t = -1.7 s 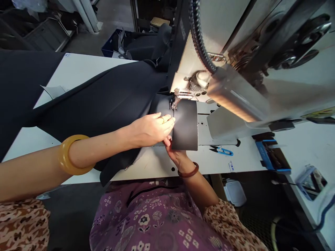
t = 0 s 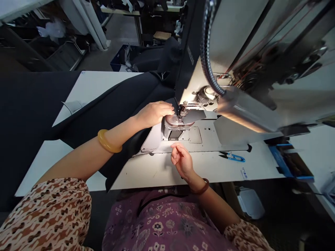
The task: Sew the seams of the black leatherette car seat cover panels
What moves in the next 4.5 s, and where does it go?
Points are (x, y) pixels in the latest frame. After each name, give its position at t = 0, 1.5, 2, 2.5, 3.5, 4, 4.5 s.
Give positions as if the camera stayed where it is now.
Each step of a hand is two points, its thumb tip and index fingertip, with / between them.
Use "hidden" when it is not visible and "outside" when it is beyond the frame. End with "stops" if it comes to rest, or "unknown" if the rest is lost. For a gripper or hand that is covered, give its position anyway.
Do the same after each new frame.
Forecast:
black leatherette seat cover: (119, 110) (112, 115) (128, 109) (156, 78) stops
left hand: (167, 111)/(173, 116) (152, 114)/(158, 108) (127, 147)/(142, 139) (121, 121)/(122, 109) unknown
right hand: (177, 146)/(172, 148) (186, 141)/(189, 149) unknown

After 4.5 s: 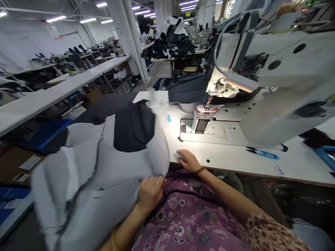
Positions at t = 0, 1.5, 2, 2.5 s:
grey-backed black seat cover: (105, 167) (154, 123) (150, 138) (153, 128)
left hand: (163, 182)/(162, 186) (212, 151)/(193, 154) (216, 165)/(206, 169) (177, 121)/(176, 120)

